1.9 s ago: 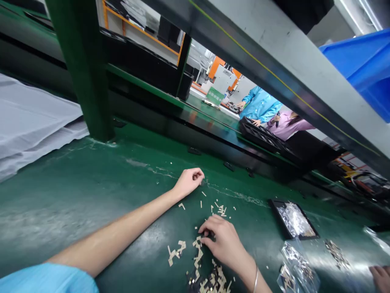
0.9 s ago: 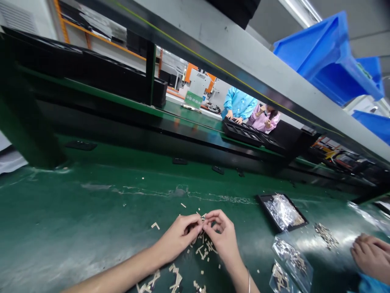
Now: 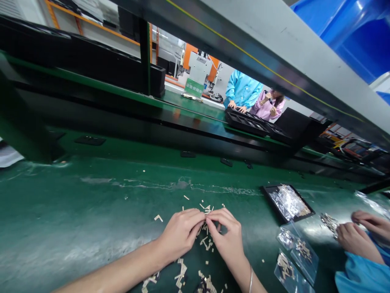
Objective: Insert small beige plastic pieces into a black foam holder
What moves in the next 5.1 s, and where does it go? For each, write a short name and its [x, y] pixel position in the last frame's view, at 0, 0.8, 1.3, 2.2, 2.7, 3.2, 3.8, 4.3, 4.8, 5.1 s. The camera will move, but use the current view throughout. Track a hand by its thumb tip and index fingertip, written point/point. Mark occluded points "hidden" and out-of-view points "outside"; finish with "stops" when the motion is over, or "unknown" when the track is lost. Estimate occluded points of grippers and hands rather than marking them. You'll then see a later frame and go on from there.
black rectangular holder: [188, 154] [188, 154] [188, 154] [188, 154] [188, 154] [204, 162] [195, 199] [195, 208] [196, 210] [196, 214]
small beige and black piece: [206, 215] [205, 213] [204, 216] hidden hidden hidden [222, 188] [219, 194] [220, 195] [223, 197]
right hand: [209, 219]/[205, 222] [213, 219]/[207, 216] [219, 212]/[212, 213] [200, 221]/[195, 224] unknown

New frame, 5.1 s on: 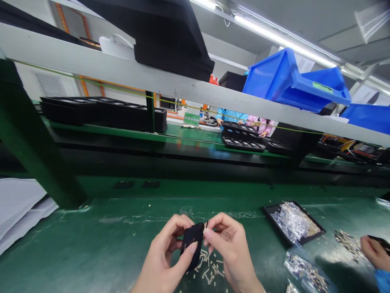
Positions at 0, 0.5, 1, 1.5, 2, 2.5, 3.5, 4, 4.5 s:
black rectangular holder: [193, 244] [193, 249] [193, 250] [190, 252] [192, 245] [187, 244] [187, 243] [187, 242] [183, 245]
small beige and black piece: [206, 225] [206, 226] [207, 227] [205, 226] [204, 234] [200, 229] [199, 230] [199, 231] hidden
left hand: [200, 239]/[194, 239] [201, 241]/[194, 242] [200, 242]/[194, 242] [199, 242]/[191, 238] [202, 236]/[198, 238] [196, 229]/[192, 235] [199, 229]/[192, 235] [200, 229]/[192, 235] [199, 233]/[193, 237]
right hand: [204, 229]/[206, 233] [204, 231]/[209, 235] [204, 232]/[209, 235] [207, 227]/[207, 228] [202, 237]/[206, 239] [203, 231]/[200, 235] [203, 233]/[200, 237] [204, 234]/[200, 236] [214, 230]/[209, 231]

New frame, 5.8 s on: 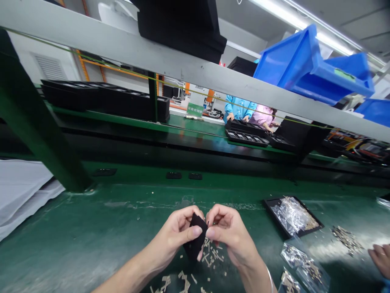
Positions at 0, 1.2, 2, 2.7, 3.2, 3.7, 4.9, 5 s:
black rectangular holder: [196, 236] [202, 221] [197, 209] [248, 182] stops
left hand: [204, 229]/[201, 229] [200, 231]/[214, 208] [200, 213]/[199, 186] [183, 194]/[187, 183] [189, 201]/[195, 194] [196, 208]/[202, 203] [200, 253]/[205, 259] [200, 254]/[205, 261]
right hand: [203, 233]/[210, 229] [208, 219]/[210, 231] [202, 208]/[197, 212] [233, 194]/[232, 196] [199, 251]/[195, 255] [188, 277]/[185, 280] [208, 246]/[203, 251] [208, 246]/[204, 252]

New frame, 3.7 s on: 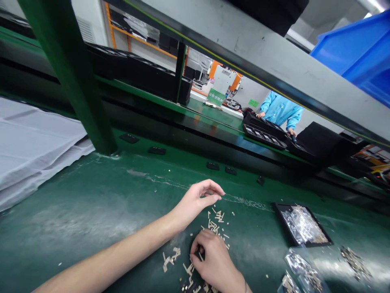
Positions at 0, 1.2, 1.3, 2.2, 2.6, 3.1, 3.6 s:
left hand: [219, 197]/[225, 194] [211, 238]/[215, 245] [211, 239]/[214, 246] [214, 241]/[217, 246] [215, 233]/[214, 240] [214, 236]/[212, 245] [214, 231]/[210, 239]
right hand: [197, 255]/[194, 257] [220, 234]/[215, 238] [220, 234]/[216, 239] [218, 236]/[215, 239] [230, 230]/[224, 227] [220, 238]/[215, 238] [223, 242]/[219, 240]

